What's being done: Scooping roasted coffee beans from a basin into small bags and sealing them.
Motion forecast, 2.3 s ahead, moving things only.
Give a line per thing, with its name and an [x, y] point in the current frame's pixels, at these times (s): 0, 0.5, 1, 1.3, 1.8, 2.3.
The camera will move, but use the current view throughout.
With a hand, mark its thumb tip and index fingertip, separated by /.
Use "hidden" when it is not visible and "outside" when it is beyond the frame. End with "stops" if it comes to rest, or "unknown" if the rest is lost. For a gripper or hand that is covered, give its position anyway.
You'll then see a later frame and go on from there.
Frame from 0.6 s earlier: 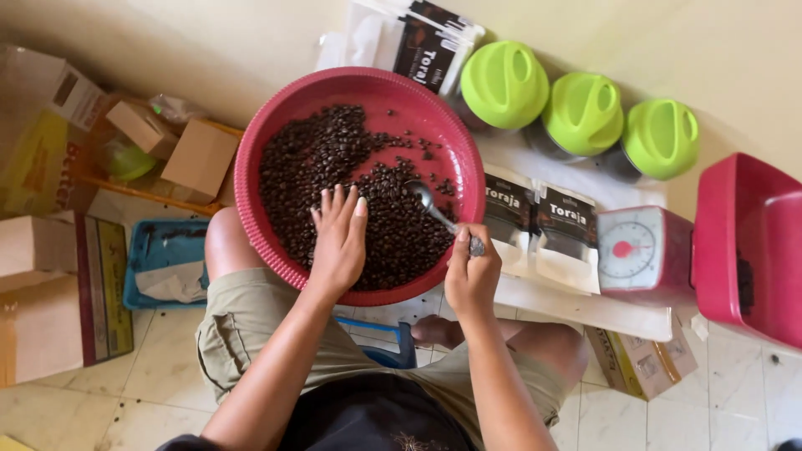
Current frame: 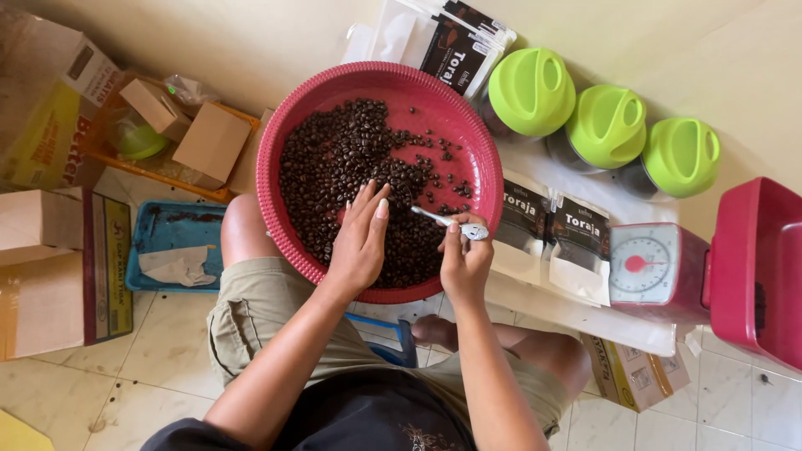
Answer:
left hand: [384, 206]/[389, 185] [388, 213]/[393, 194] [358, 208]/[368, 188] [356, 210]/[369, 192] [371, 213]/[380, 195] [389, 221]/[391, 202]

